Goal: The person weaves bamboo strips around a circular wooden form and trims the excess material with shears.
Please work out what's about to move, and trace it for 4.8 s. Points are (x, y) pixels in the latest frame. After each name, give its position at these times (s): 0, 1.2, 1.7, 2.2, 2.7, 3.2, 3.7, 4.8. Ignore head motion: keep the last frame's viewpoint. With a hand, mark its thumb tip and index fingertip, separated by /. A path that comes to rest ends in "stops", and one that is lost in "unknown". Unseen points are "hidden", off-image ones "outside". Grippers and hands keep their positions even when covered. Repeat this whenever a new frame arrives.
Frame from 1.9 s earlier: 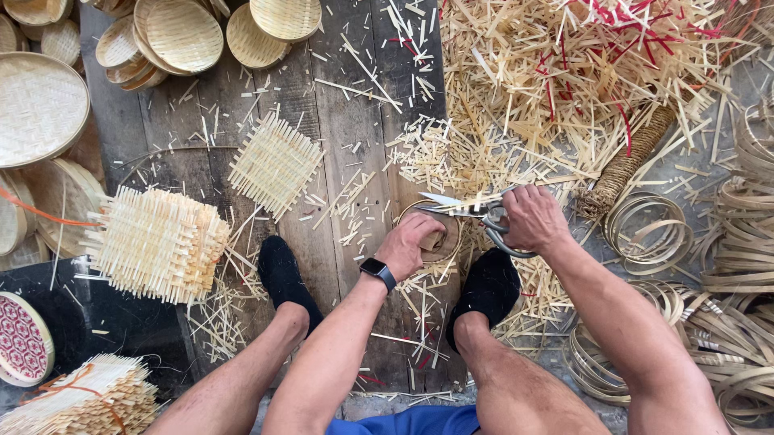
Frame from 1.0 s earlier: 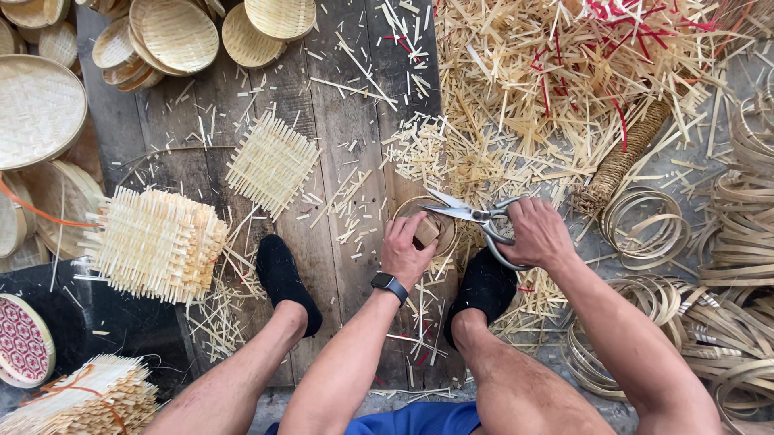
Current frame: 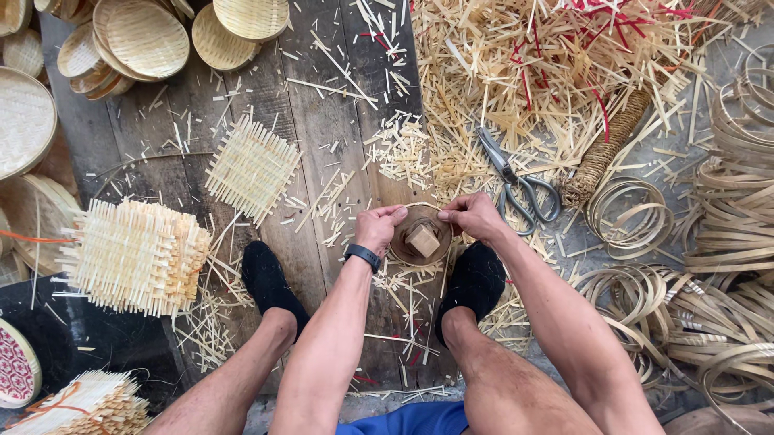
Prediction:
round wooden form with block handle: (421, 236) (415, 224) (414, 232) (426, 227) (445, 235) (413, 224) (404, 213) hidden
small round bamboo tray: (420, 233) (414, 224) (406, 232) (396, 222) outside hidden hidden hidden
woven bamboo mat: (253, 169) (253, 169) (253, 169) (253, 169) (253, 169) (253, 169) (249, 161) (393, 217)
left hand: (405, 211)/(402, 207) (400, 241)/(406, 238) (393, 228)/(393, 219) (378, 202)/(391, 214) (206, 23)/(236, 24) (399, 214)/(394, 208) (280, 188)/(252, 169) (382, 256)/(384, 236)
right hand: (441, 215)/(442, 216) (434, 232)/(440, 235) (424, 234)/(439, 227) (443, 223)/(437, 232) (462, 231)/(454, 244) (449, 208)/(432, 211) (422, 224)/(420, 226) (427, 215)/(429, 203)

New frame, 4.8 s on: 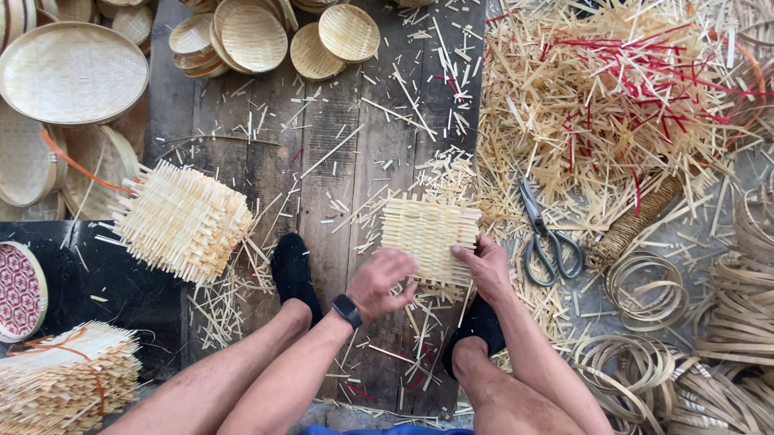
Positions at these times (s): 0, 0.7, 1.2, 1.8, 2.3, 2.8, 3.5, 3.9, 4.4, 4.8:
thin bamboo hoop: hidden hidden (681, 294) (577, 239) (490, 367) (487, 345) (448, 266) (448, 262) (449, 252) (446, 231)
left hand: (408, 276)/(414, 258) (395, 238)/(390, 226) (350, 230)/(341, 221) (540, 268)/(557, 259) (442, 235)/(477, 299) (427, 229)/(436, 284) (412, 215)/(420, 235) (426, 218)/(410, 236) (422, 211)/(412, 235) (415, 214)/(413, 209)
right hand: (453, 249)/(455, 239) (459, 241)/(471, 230) (643, 310)/(651, 307) (544, 300)/(566, 294) (466, 324)/(462, 308) (442, 295)/(450, 289) (501, 215)/(488, 248) (480, 221)/(499, 247) (485, 213)/(503, 241) (481, 227)/(487, 223)

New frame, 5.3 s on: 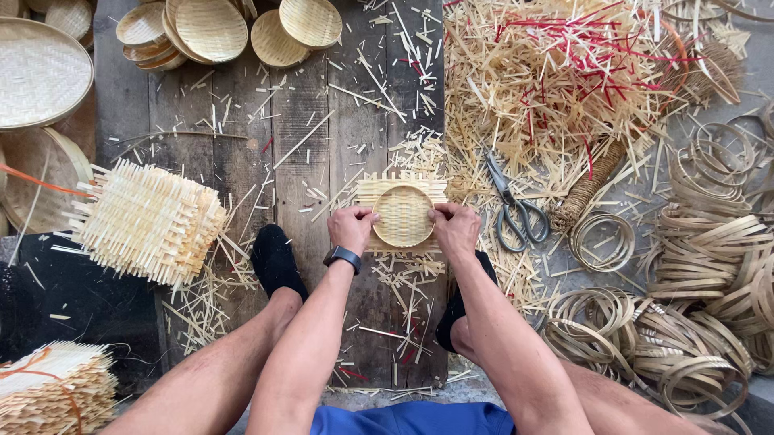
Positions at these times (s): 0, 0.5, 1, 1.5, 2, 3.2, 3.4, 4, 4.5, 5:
metal shears: (508, 199) (508, 199) (508, 199) (508, 199) (508, 199) (508, 199) (508, 199) (496, 209) (487, 234) (455, 238)
woven bamboo mat: (403, 214) (406, 222) (402, 230) (397, 230) (408, 240) (404, 242) (409, 245) (424, 225) (420, 203) (423, 207)
thin bamboo hoop: (403, 216) (403, 218) (403, 226) (400, 226) (407, 233) (402, 240) (406, 239) (404, 222) (402, 215) (411, 218)
left hand: (376, 215)/(370, 208) (375, 216)/(369, 210) (375, 221)/(367, 214) (372, 221)/(368, 216) (405, 208)/(402, 201) (401, 205)/(399, 207) (405, 216)/(401, 203) (411, 257)/(418, 241) (405, 224)/(411, 199) (421, 227)/(407, 210)
right hand: (434, 211)/(437, 204) (432, 215)/(435, 209) (429, 222)/(436, 217) (428, 226)/(434, 220) (401, 247)/(395, 271) (420, 221)/(424, 230) (447, 205)/(454, 207) (506, 243)/(517, 232) (492, 268)/(500, 260) (468, 259)/(489, 254)

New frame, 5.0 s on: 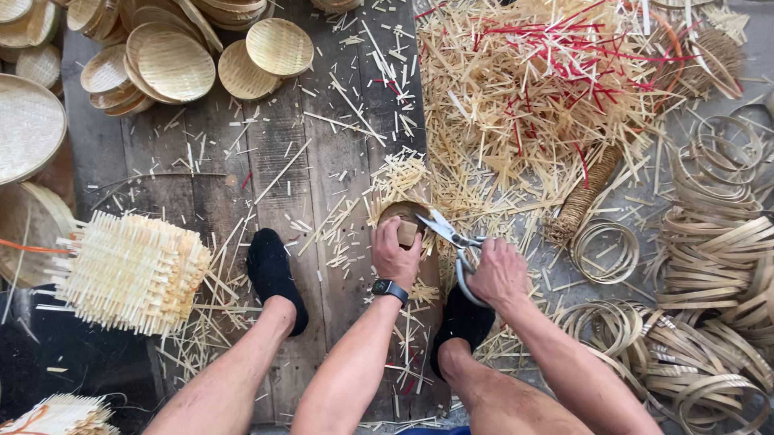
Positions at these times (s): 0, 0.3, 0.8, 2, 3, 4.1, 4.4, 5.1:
metal shears: (457, 240) (472, 234) (468, 227) (463, 229) (460, 232) (464, 228) (463, 233) (456, 232)
round wooden form with block handle: (405, 228) (407, 229) (409, 231) (406, 237) (400, 240) (406, 247) stops
woven bamboo mat: (404, 226) (406, 227) (409, 230) (405, 235) (399, 239) (406, 246) stops
thin bamboo hoop: (404, 227) (406, 228) (409, 230) (405, 235) (399, 239) (406, 246) stops
left hand: (417, 235)/(399, 220) (417, 238)/(401, 219) (408, 247)/(410, 222) (422, 256)/(405, 223) (415, 253)/(399, 226) (400, 263)/(411, 237) (393, 256)/(414, 240) (403, 262)/(418, 253)
right hand: (470, 264)/(493, 256) (485, 244)/(507, 239) (479, 244)/(502, 225) (490, 239)/(498, 231) (473, 242)/(493, 231) (470, 247)/(494, 223) (496, 241)/(495, 236) (472, 249)/(485, 229)

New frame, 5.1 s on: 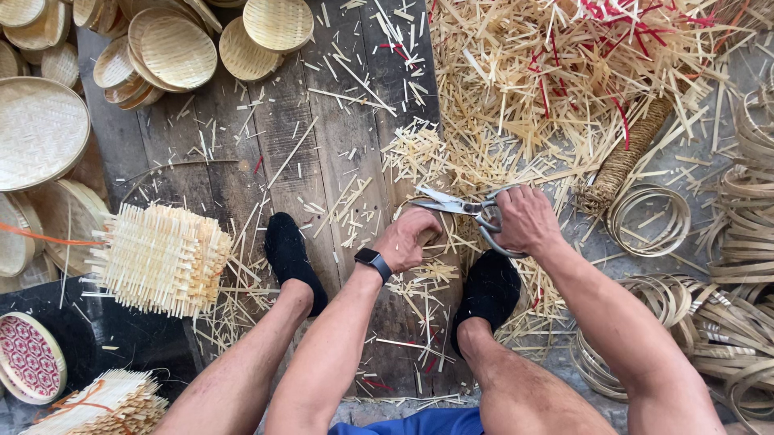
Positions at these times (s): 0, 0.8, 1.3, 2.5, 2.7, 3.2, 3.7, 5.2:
metal shears: (474, 209) (528, 181) stops
round wooden form with block handle: (424, 227) (431, 238) (430, 232) (423, 244) (427, 239) (456, 269) (448, 260) (388, 247)
woven bamboo mat: (424, 226) (430, 235) (428, 235) (425, 231) (428, 222) (395, 215) hidden hidden
thin bamboo hoop: (424, 226) (430, 235) (428, 235) (425, 231) (428, 222) (395, 215) hidden hidden
stack of woven bamboo mats with orange tie: (160, 259) (160, 259) (160, 259) (160, 259) (160, 259) (160, 259) (160, 259) (208, 191)
left hand: (418, 242)/(433, 232) (414, 218)/(411, 212) (407, 216)/(406, 215) (432, 238)/(422, 211) (419, 220)/(421, 208) (373, 193)/(374, 191) (410, 191)/(409, 204) (210, 222)/(176, 225)
right hand: (494, 225)/(509, 203) (452, 228)/(454, 224) (458, 229)/(456, 231) (426, 245)/(436, 239) (427, 239)/(433, 236) (471, 245)/(464, 241) (465, 240)/(456, 229) (442, 240)/(440, 242)

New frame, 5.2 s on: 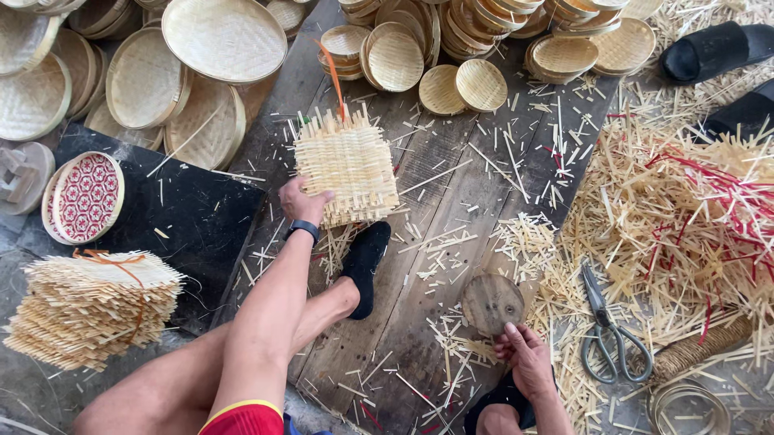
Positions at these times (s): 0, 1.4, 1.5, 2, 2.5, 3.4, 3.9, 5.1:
round wooden form with block handle: (493, 303) (516, 303) (516, 303) hidden hidden hidden hidden hidden
stack of woven bamboo mats with orange tie: (346, 172) (364, 172) stops
woven bamboo mat: (346, 167) (415, 177) (475, 238) (495, 307) (507, 321) (506, 319) (506, 319) (493, 306)
left hand: (330, 194)/(304, 180) (373, 183)/(365, 173) (429, 233)/(420, 212) (465, 302)/(458, 288) (487, 293)/(502, 271) (498, 318)/(506, 282) (498, 319)/(500, 290) (465, 297)/(458, 282)
right hand: (511, 328)/(506, 329) (533, 322)/(529, 316) (555, 321)/(538, 311) (526, 323)/(526, 317) (524, 326)/(557, 278) (526, 324)/(552, 299) (525, 323)/(552, 298) (524, 325)/(523, 324)

